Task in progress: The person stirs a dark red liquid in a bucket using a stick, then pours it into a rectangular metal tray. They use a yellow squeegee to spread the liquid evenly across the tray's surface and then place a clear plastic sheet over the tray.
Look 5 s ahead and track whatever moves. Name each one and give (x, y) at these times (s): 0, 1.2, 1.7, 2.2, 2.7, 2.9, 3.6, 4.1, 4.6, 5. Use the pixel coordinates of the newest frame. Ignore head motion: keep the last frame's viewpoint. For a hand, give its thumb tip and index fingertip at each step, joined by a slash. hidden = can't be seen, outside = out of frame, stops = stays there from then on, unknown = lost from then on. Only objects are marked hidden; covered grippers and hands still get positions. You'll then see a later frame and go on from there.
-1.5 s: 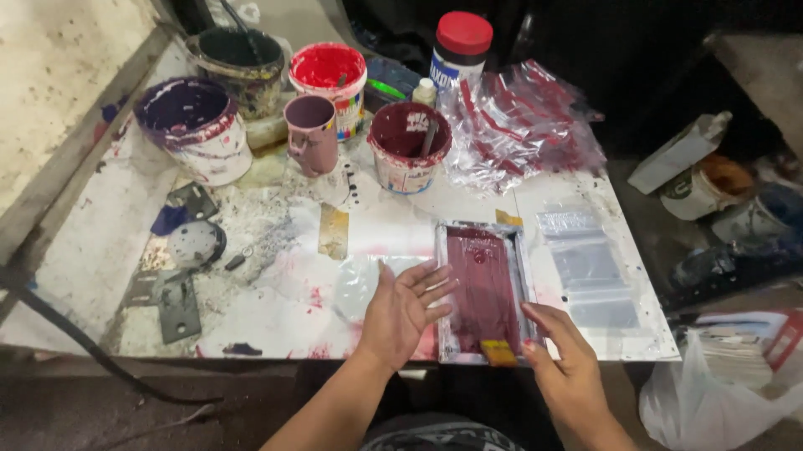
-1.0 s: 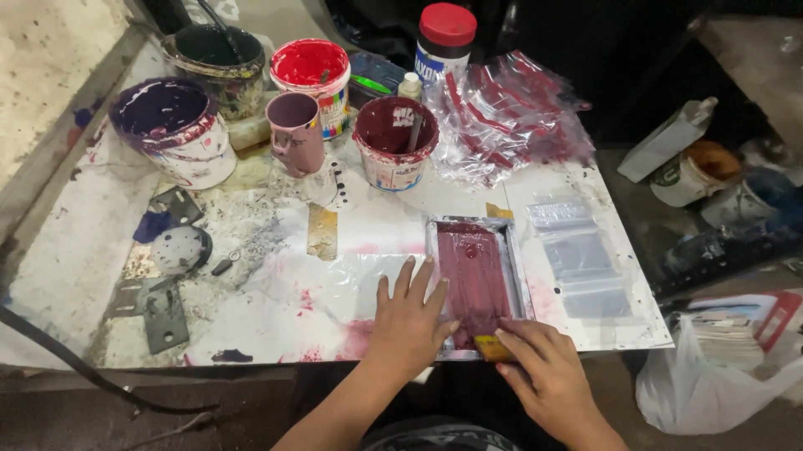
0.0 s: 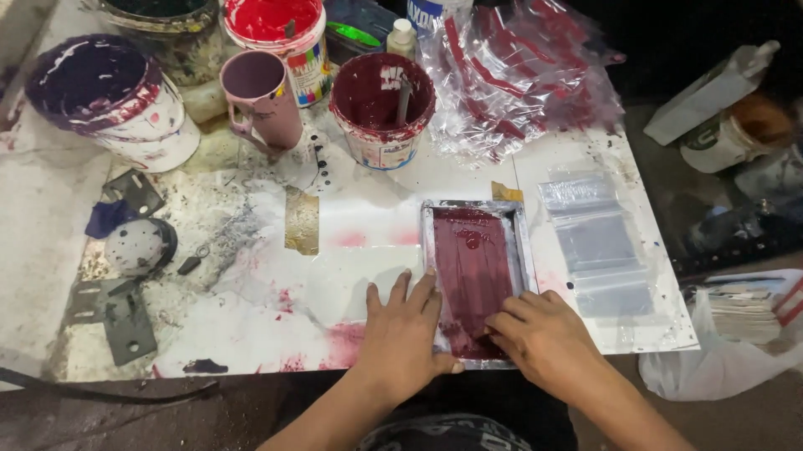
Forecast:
small yellow squeegee: (493, 335) (476, 219) (473, 221) (469, 225) (471, 225) (470, 226) (475, 225) stops
right hand: (490, 333)/(492, 325) (483, 220)/(483, 219) (479, 223)/(481, 222) (476, 229)/(470, 225) (482, 224)/(481, 225) (482, 227)/(484, 227) (488, 224)/(489, 221) (483, 229)/(489, 229) (485, 219)/(482, 216) (482, 221)/(487, 217)

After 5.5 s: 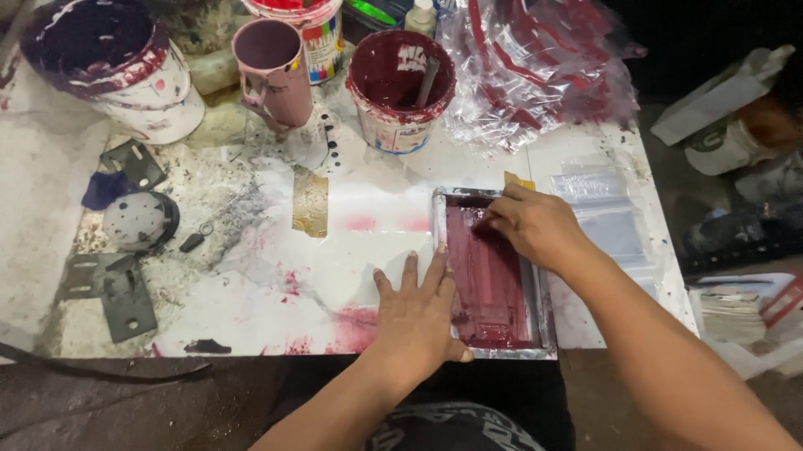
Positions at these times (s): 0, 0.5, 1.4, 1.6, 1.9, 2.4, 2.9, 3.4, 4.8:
small yellow squeegee: (486, 223) (484, 210) (483, 217) (485, 223) (482, 221) (478, 218) (486, 276) (500, 275) (485, 222)
right hand: (493, 219)/(496, 218) (492, 210)/(493, 207) (492, 219)/(492, 216) (500, 227)/(498, 221) (491, 221)/(492, 219) (488, 220)/(483, 217) (492, 278)/(492, 280) (511, 271)/(506, 271) (493, 223)/(492, 220)

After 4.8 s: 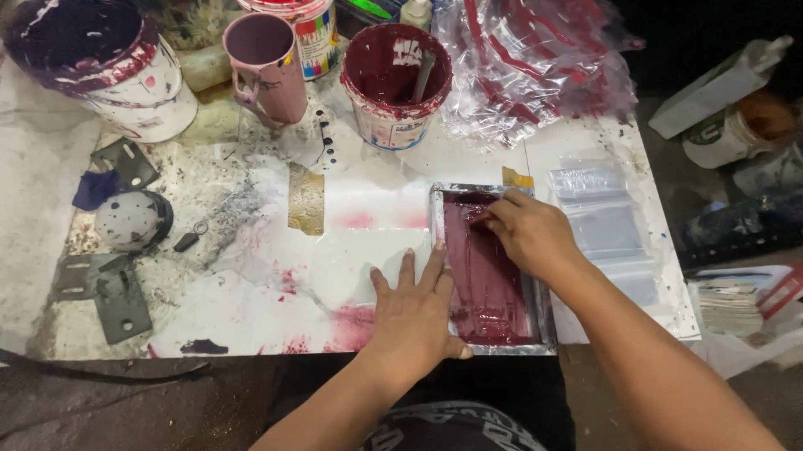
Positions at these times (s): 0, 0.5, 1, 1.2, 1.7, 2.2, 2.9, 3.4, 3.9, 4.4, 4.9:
rectangular metal screen frame with red ink: (489, 268) (489, 268) (489, 268) (489, 268) (489, 268) (489, 268) (491, 272) (453, 257) (396, 264) (417, 273) (420, 275)
small yellow squeegee: (483, 218) (485, 318) (501, 332) (506, 340) (456, 333) stops
left hand: (470, 356)/(447, 274) (467, 353)/(448, 273) (468, 355)/(446, 275) (467, 353)/(444, 273) (461, 292)/(444, 255) (431, 253)/(417, 247) (441, 276)/(427, 277) (404, 260)/(386, 255) (347, 275)/(331, 273) (362, 277)/(353, 281) (366, 277)/(357, 284)
right hand: (491, 219)/(490, 216) (496, 326)/(490, 318) (494, 342)/(496, 341) (490, 363)/(490, 334) (555, 269)/(556, 277) (549, 275)/(556, 279) (552, 275)/(556, 280) (553, 275)/(559, 281) (556, 289)/(554, 282) (492, 368)/(487, 344) (493, 364)/(487, 341)

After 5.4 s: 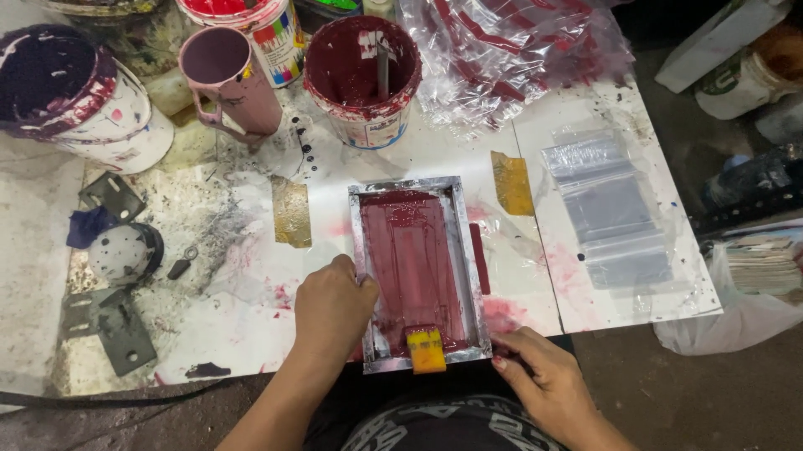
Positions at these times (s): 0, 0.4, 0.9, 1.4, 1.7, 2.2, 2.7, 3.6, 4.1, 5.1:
small yellow squeegee: (425, 351) (425, 351) (425, 351) (425, 351) (425, 351) (425, 351) (425, 351) (396, 360) (373, 345) (375, 220)
left hand: (362, 281)/(352, 291) (362, 280)/(353, 287) (361, 280)/(353, 287) (362, 280)/(353, 287) (361, 279)/(353, 287) (362, 280)/(353, 290) (363, 281)/(354, 288) (398, 330)/(366, 268) (407, 362)/(372, 275) (404, 369)/(370, 283)
right hand: (498, 361)/(490, 335) (498, 359)/(493, 336) (499, 359)/(491, 335) (498, 358)/(491, 336) (498, 357)/(492, 335) (497, 357)/(490, 336) (496, 356)/(489, 336) (424, 378)/(424, 346) (429, 334)/(436, 330) (424, 214)/(420, 207)

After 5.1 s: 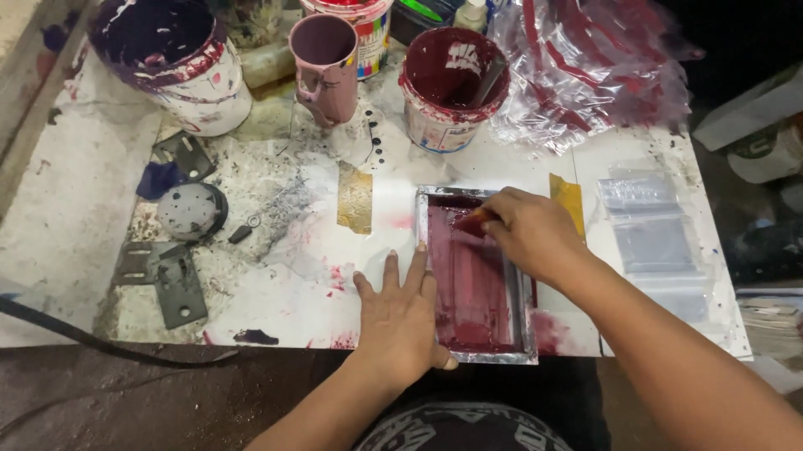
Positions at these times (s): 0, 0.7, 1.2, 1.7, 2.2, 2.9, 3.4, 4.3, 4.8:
small yellow squeegee: (474, 219) (467, 224) (467, 230) (475, 248) (465, 228) (482, 343) (475, 221) (468, 219) (470, 330)
right hand: (491, 224)/(486, 217) (478, 223)/(476, 219) (476, 231)/(474, 230) (488, 250)/(484, 243) (474, 228)/(473, 222) (484, 343)/(492, 349) (488, 224)/(483, 219) (479, 219)/(473, 213) (480, 336)/(472, 329)

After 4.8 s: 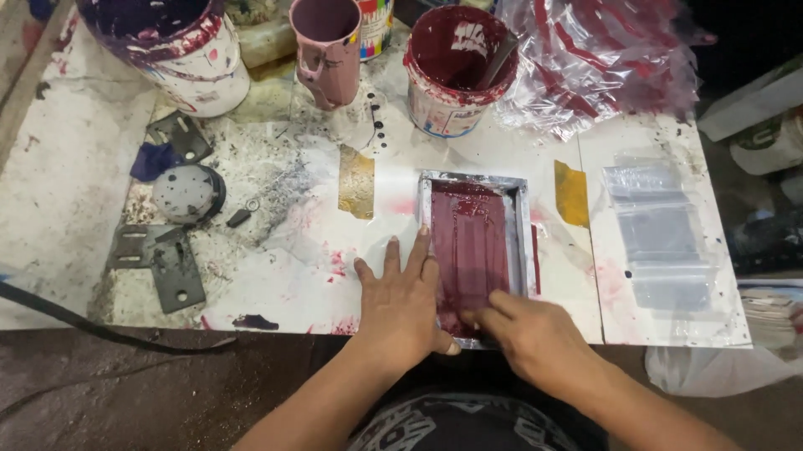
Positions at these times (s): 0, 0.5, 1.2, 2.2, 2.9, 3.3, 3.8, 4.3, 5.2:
rectangular metal screen frame with red ink: (476, 259) (476, 259) (476, 259) (476, 259) (476, 259) (476, 259) (476, 259) (476, 259) (457, 245)
small yellow squeegee: (473, 317) (474, 226) (480, 330) (471, 211) (477, 320) (482, 338) (499, 330) stops
left hand: (456, 354)/(428, 260) (457, 355)/(430, 259) (457, 356)/(430, 258) (459, 355)/(429, 259) (457, 355)/(430, 263) (456, 356)/(429, 260) (446, 301)/(429, 253) (427, 260)/(404, 256) (397, 249)/(391, 255)
right hand: (484, 322)/(476, 316) (480, 230)/(471, 231) (488, 334)/(493, 340) (483, 213)/(477, 209) (498, 330)/(484, 320) (482, 347)/(481, 341) (545, 322)/(541, 302) (591, 293)/(593, 278) (588, 291)/(584, 283)

